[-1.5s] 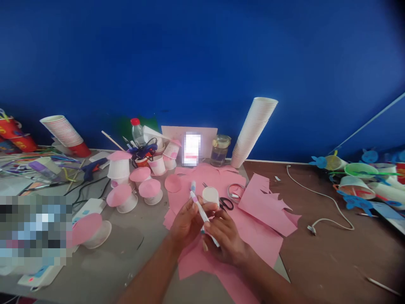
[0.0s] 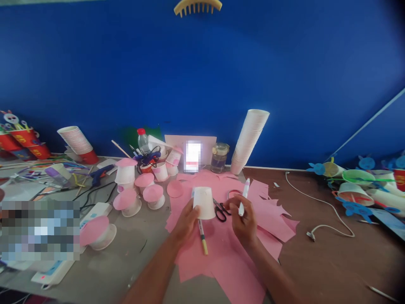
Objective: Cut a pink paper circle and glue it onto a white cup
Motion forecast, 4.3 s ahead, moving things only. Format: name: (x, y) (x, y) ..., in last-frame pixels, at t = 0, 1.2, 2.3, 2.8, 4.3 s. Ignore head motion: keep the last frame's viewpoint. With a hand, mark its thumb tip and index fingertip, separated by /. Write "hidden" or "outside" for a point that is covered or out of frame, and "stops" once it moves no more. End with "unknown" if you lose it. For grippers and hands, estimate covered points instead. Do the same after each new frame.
white paper cup: (203, 203) (192, 194) stops
white marker pen: (244, 198) (221, 210) (222, 219) (224, 218) (227, 214)
left hand: (200, 205)/(207, 197) (188, 196)/(192, 186) (191, 197)/(197, 189) stops
right hand: (233, 206)/(234, 197) (217, 204)/(212, 200) (213, 211)/(208, 210) (215, 209)/(210, 209) (218, 204)/(213, 206)

